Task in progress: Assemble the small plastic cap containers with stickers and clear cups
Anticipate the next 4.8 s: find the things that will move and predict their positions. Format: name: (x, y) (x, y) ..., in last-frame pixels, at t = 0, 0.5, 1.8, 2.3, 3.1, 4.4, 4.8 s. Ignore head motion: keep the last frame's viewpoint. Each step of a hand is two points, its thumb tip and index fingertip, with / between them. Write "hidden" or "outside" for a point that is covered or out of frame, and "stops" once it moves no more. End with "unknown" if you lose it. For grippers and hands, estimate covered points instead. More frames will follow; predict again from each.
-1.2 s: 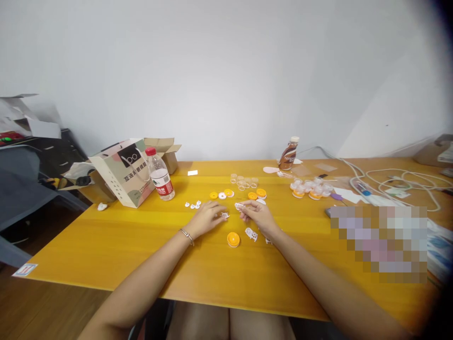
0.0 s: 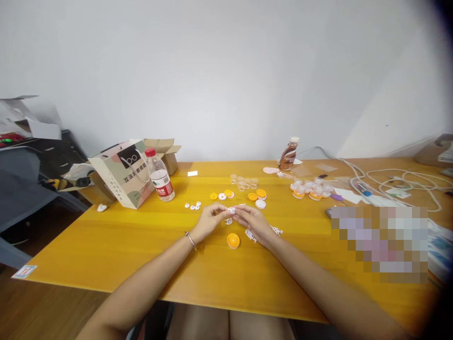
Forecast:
orange round cap base: (234, 240) (234, 240) (234, 240) (233, 241) (236, 224) (238, 214) (236, 214)
white patterned cutout piece: (231, 211) (231, 211) (229, 212) (231, 234) (237, 218) (233, 210) (231, 210)
white patterned cutout piece: (233, 211) (233, 211) (231, 213) (232, 234) (237, 218) (234, 210) (232, 210)
left hand: (230, 212)/(230, 213) (230, 211)/(226, 210) (229, 214)/(230, 211) (233, 236)/(237, 236) (229, 209)/(232, 204) (230, 205)/(230, 197) (232, 210)/(230, 205)
right hand: (236, 210)/(234, 208) (235, 211)/(235, 209) (236, 230)/(236, 216) (237, 251)/(234, 235) (237, 228)/(236, 220) (235, 218)/(233, 213) (234, 218)/(231, 215)

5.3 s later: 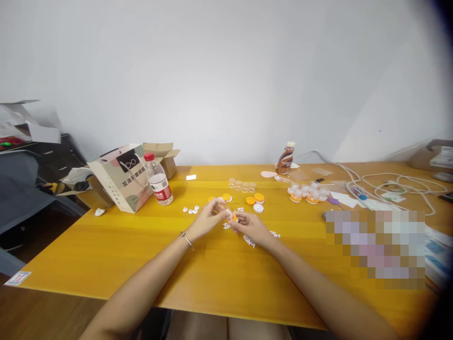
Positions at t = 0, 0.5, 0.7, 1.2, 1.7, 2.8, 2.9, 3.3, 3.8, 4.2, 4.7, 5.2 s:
orange round cap base: (234, 218) (234, 223) (234, 222) (235, 221) (235, 225) (302, 203) (302, 203) (299, 199) stops
small white round insert: (195, 211) (195, 211) (195, 211) (195, 211) (195, 211) hidden hidden (196, 211) (219, 225) (225, 242) stops
orange plastic disc: (212, 199) (212, 199) (212, 199) (212, 199) (212, 199) (212, 199) (212, 199) (212, 199) (212, 199) (212, 199) (211, 201) (227, 238)
left hand: (228, 211)/(228, 203) (227, 220)/(231, 217) (227, 220)/(230, 210) (228, 218)/(229, 212) (230, 219)/(229, 217) (206, 197)/(207, 191) (204, 197)/(206, 195) (197, 209)/(198, 209) (217, 226)/(219, 226) (223, 220)/(223, 219) (210, 204)/(211, 205) (224, 242)/(224, 240)
right hand: (230, 223)/(227, 220) (230, 226)/(228, 224) (231, 226)/(228, 224) (231, 225)/(228, 225) (231, 227)/(230, 228) (293, 202)/(303, 202) (293, 202)/(302, 201) (293, 199)/(307, 197) (282, 196)/(288, 192) (274, 198)/(278, 193) (269, 199)/(272, 195) (267, 199)/(269, 196)

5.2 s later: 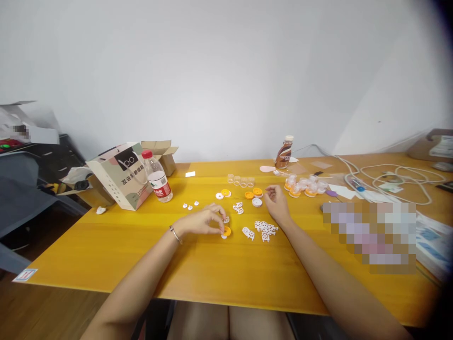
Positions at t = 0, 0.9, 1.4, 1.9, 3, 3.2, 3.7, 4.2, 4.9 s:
orange plastic disc: (226, 231) (222, 237) (223, 237) (226, 231) (226, 232) (226, 232) (225, 233) (227, 212) (233, 206)
left hand: (223, 236)/(223, 234) (199, 219)/(200, 219) (200, 218)/(201, 219) (225, 232)/(225, 233) (224, 232)/(224, 235) (225, 232)/(224, 232) (224, 235)/(223, 234) (215, 210)/(218, 207) (206, 225)/(207, 223)
right hand: (265, 193)/(267, 190) (227, 245)/(225, 230) (225, 244)/(223, 235) (225, 239)/(226, 233) (224, 239)/(226, 233) (224, 239)/(226, 233) (223, 240)/(225, 234) (227, 218)/(227, 207) (233, 212)/(232, 202)

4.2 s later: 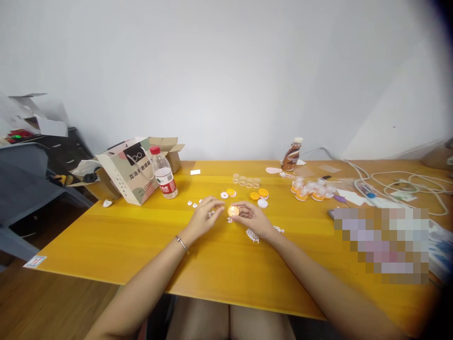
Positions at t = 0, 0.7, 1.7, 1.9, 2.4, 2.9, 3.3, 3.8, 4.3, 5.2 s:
orange plastic disc: (234, 212) (239, 206) (236, 210) (233, 213) (231, 215) (234, 213) (236, 214) (230, 217) stops
left hand: (221, 209)/(224, 207) (211, 223)/(212, 222) (210, 221)/(214, 223) (220, 218)/(224, 218) (227, 220)/(231, 221) (216, 221)/(217, 220) (217, 223)/(218, 226) (218, 215)/(222, 215) (224, 215)/(227, 218) (225, 210)/(223, 209)

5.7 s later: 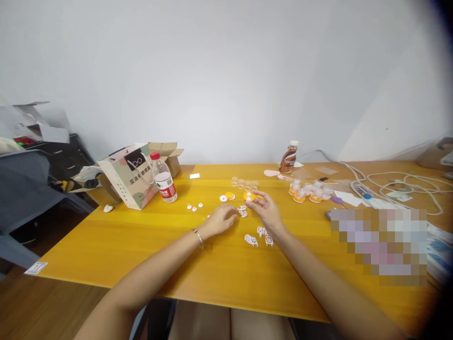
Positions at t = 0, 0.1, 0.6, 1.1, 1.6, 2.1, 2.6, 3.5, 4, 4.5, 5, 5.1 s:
orange plastic disc: (249, 196) (254, 193) (257, 192) (239, 205) (234, 210) (233, 214) hidden hidden hidden hidden hidden hidden
white round cap: (255, 205) (254, 205) (250, 203) (229, 202) (231, 208) (229, 213) (225, 220) (227, 235) stops
white patterned cutout piece: (228, 223) (228, 223) (228, 223) (228, 223) (228, 223) (228, 223) (229, 223) (229, 222) (228, 220) (226, 211) (232, 213) (232, 213)
white patterned cutout piece: hidden hidden hidden hidden hidden hidden (258, 230) (252, 228) (244, 220) (239, 218) (234, 219) (234, 219)
left hand: (236, 215)/(239, 213) (243, 210)/(249, 209) (250, 207)/(249, 206) (229, 206)/(231, 198) (235, 210)/(233, 208) (234, 216)/(234, 212) (229, 226)/(230, 222) (231, 223)/(231, 226) (225, 222)/(228, 222) (226, 213)/(230, 212) (232, 215)/(235, 211) (231, 215)/(235, 211)
right hand: (247, 203)/(251, 193) (252, 198)/(258, 190) (256, 196)/(262, 189) (236, 210)/(241, 201) (234, 216)/(235, 208) (232, 220)/(232, 214) (242, 209)/(243, 200) (251, 232)/(251, 225) (242, 225)/(239, 220) (238, 214)/(235, 211) (235, 216)/(233, 215) (235, 216)/(233, 216)

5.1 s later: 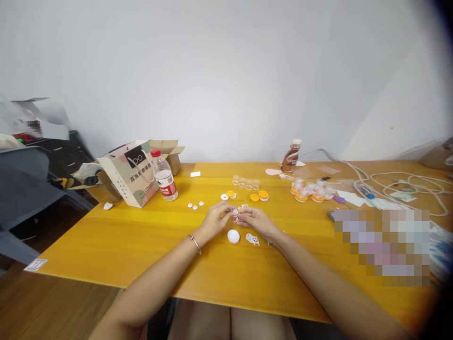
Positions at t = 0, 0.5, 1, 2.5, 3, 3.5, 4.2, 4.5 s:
white patterned cutout piece: (234, 212) (235, 213) (237, 214) (235, 211) (235, 212) (235, 210) (225, 224) (227, 225)
white patterned cutout piece: (236, 217) (236, 216) (239, 217) (238, 212) (237, 213) (236, 210) (226, 224) (228, 225)
left hand: (233, 213)/(237, 210) (234, 213)/(237, 210) (237, 213)/(239, 209) (234, 213)/(237, 208) (234, 213)/(238, 210) (237, 212)/(235, 208) (226, 225)/(227, 224) (228, 227)/(229, 226)
right hand: (238, 215)/(235, 214) (238, 216)/(235, 214) (243, 212)/(241, 214) (241, 211)/(240, 208) (240, 215)/(237, 211) (239, 212)/(241, 211) (231, 242)/(230, 225) (230, 239)/(230, 228)

